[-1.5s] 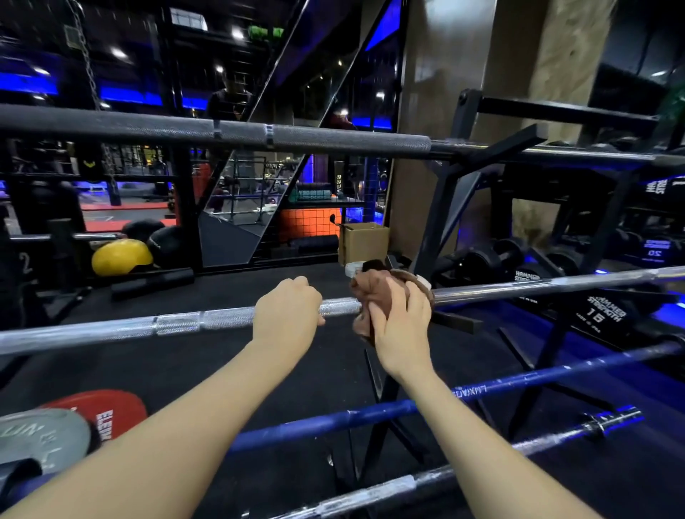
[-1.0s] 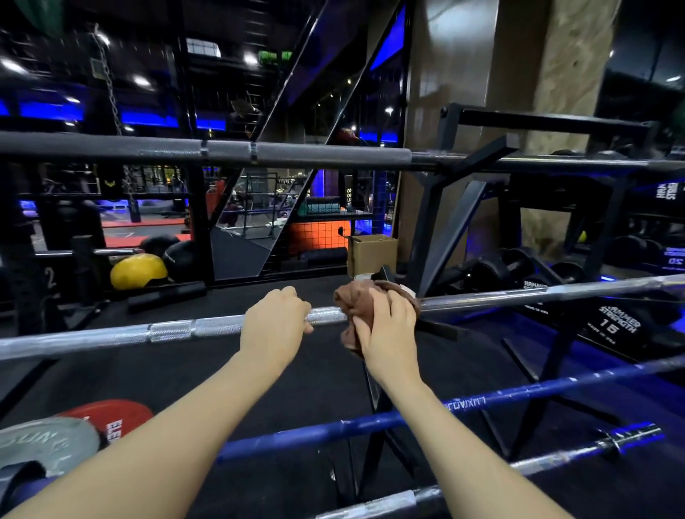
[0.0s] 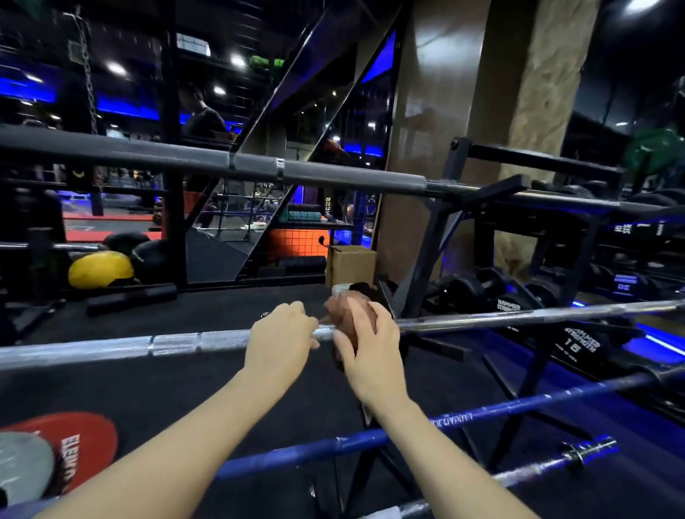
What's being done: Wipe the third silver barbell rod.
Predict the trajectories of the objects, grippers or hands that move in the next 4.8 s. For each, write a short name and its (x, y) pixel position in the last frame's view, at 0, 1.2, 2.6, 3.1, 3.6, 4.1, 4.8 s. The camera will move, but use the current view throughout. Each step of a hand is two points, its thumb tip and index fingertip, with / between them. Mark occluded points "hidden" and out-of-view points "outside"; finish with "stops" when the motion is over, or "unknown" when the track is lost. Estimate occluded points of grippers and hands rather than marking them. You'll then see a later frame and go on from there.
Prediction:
brown cleaning cloth: (353, 319) (338, 336) (341, 329) (343, 336) (405, 325) (492, 323) (481, 325)
left hand: (321, 329)/(309, 326) (308, 326)/(307, 325) (303, 324)/(306, 327) (310, 330)/(306, 328) (331, 331)/(325, 324) (433, 315)/(422, 306) (432, 329)/(414, 309)
right hand: (337, 334)/(346, 301) (329, 321)/(339, 302) (335, 327)/(337, 305) (330, 340)/(326, 299) (407, 317)/(390, 308) (486, 316)/(470, 308) (477, 318)/(467, 297)

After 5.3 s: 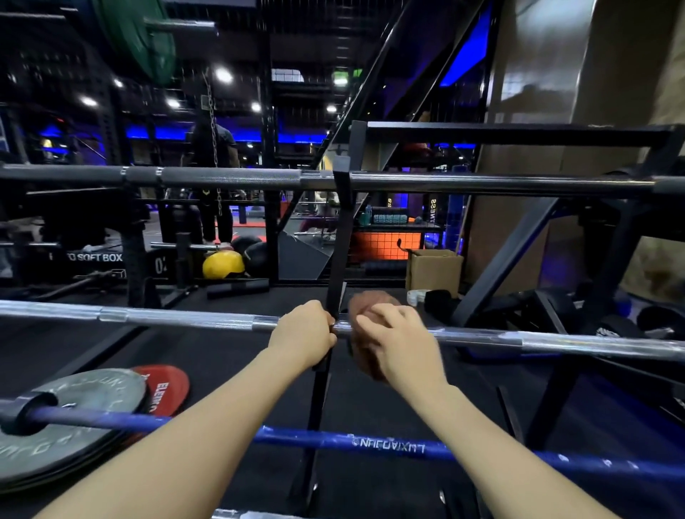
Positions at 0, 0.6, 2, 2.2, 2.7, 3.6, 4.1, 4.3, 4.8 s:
brown cleaning cloth: (370, 332) (351, 335) (416, 337) (473, 343) (484, 345) (496, 336) (522, 354) (520, 338) (513, 350)
left hand: (332, 331)/(326, 319) (325, 322)/(327, 319) (384, 354)/(385, 350) (395, 326)/(386, 326) (378, 336)/(389, 335) (457, 322)/(458, 303) (492, 328)/(487, 328) (496, 330)/(488, 333) (497, 333)/(487, 333)
right hand: (372, 361)/(359, 331) (346, 349)/(345, 313) (423, 339)/(418, 316) (478, 339)/(472, 315) (485, 346)/(481, 306) (517, 382)/(488, 333) (507, 309)/(504, 312) (522, 344)/(512, 324) (513, 328)/(507, 320)

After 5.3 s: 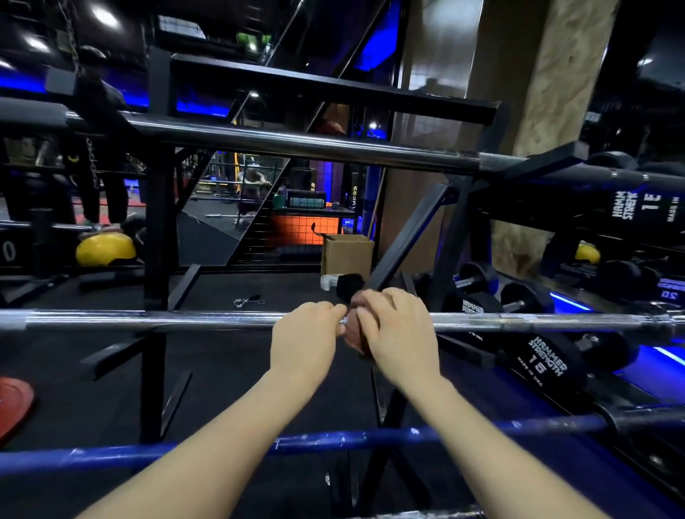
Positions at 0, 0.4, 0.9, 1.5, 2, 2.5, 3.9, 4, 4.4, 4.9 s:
brown cleaning cloth: (362, 325) (377, 339) (382, 334) (379, 327) (382, 328) (389, 313) (485, 325) (494, 327) (485, 326) (471, 324)
left hand: (342, 313)/(337, 315) (348, 315)/(339, 314) (348, 312)/(336, 317) (349, 312)/(338, 318) (347, 312)/(337, 318) (342, 311)/(336, 317) (433, 315)/(427, 312) (438, 315)/(427, 314) (435, 312)/(424, 316) (435, 318)/(417, 323)
right hand: (366, 308)/(364, 300) (368, 290)/(372, 301) (371, 293)/(380, 296) (364, 310)/(376, 303) (371, 308)/(379, 303) (396, 361)/(385, 331) (482, 333)/(456, 332) (498, 334)/(471, 331) (468, 299)/(455, 302) (459, 314)/(455, 293)

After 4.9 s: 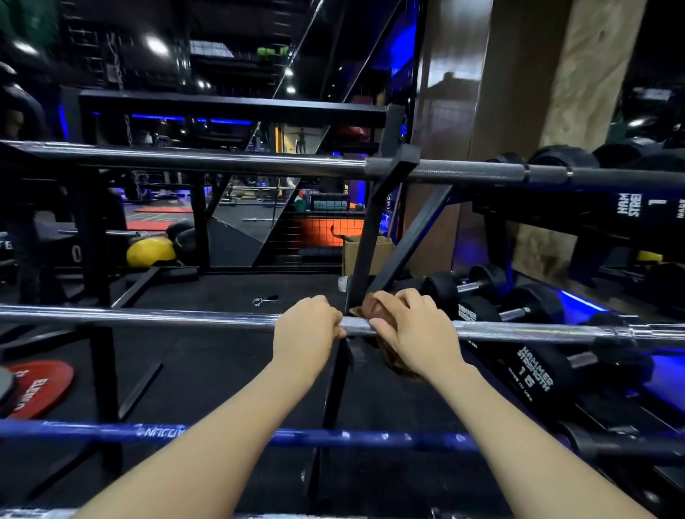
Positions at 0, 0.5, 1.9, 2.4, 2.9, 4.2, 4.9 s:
brown cleaning cloth: (387, 330) (433, 337) (407, 318) (416, 321) (434, 332) stops
left hand: (345, 322)/(328, 326) (340, 321)/(324, 329) (340, 317)/(326, 324) (338, 318)/(326, 328) (389, 325)/(381, 316) (382, 319)/(382, 320) (376, 313)/(383, 311)
right hand: (372, 319)/(377, 297) (420, 311)/(419, 306) (411, 341)/(407, 330) (418, 337)/(414, 331) (425, 337)/(430, 307) (425, 293)/(431, 298) (405, 296)/(427, 310)

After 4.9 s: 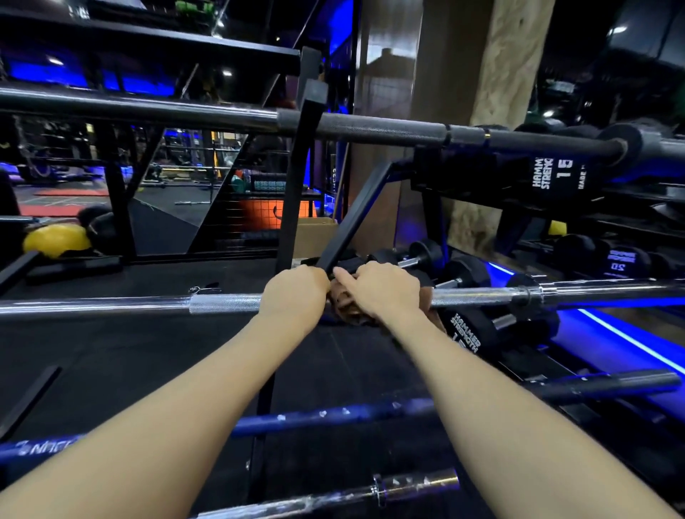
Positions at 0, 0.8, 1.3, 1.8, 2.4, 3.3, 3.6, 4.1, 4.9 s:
brown cleaning cloth: (369, 303) (362, 303) (418, 299) (394, 297) (396, 303) (402, 286) (464, 287) (445, 298) (445, 299)
left hand: (308, 288)/(316, 286) (314, 294)/(312, 294) (309, 307)/(314, 307) (311, 302)/(319, 306) (308, 305)/(314, 305) (314, 306)/(318, 296) (389, 295)/(378, 291) (380, 292)/(376, 300) (374, 296)/(371, 302)
right hand: (338, 268)/(362, 282) (326, 276)/(340, 283) (402, 284)/(399, 281) (380, 272)/(386, 277) (367, 268)/(372, 275) (380, 301)/(378, 285) (445, 296)/(441, 288) (423, 267)/(429, 287) (417, 288)/(414, 291)

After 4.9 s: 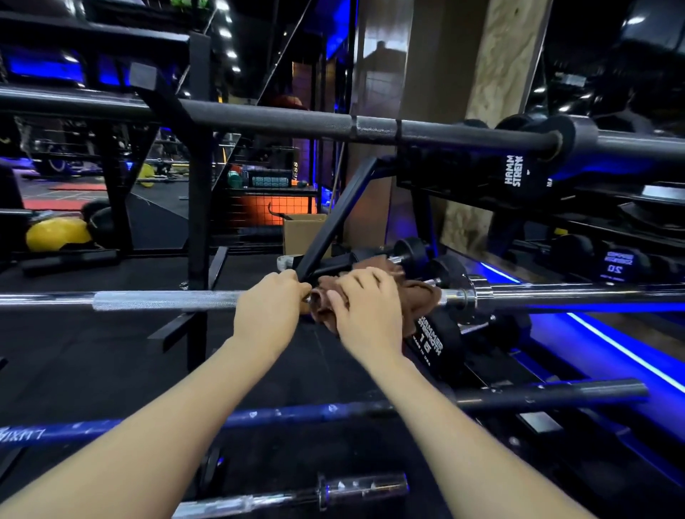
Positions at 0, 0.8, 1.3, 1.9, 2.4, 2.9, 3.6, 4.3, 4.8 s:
brown cleaning cloth: (372, 300) (414, 300) (419, 292) (416, 297) (418, 294) (434, 285) (415, 305) (414, 305) (411, 298)
left hand: (300, 295)/(295, 301) (300, 297)/(296, 301) (369, 292)/(370, 292) (380, 293)/(374, 295) (380, 293)/(372, 294) (375, 297)/(371, 298) (371, 290)/(373, 288) (377, 294)/(372, 296) (354, 302)/(347, 289)
right hand: (339, 288)/(345, 291) (416, 283)/(414, 283) (397, 290)/(412, 287) (409, 278)/(418, 286) (413, 278)/(417, 281) (443, 315)/(436, 280) (398, 274)/(414, 280) (397, 267)/(407, 273) (402, 302)/(408, 285)

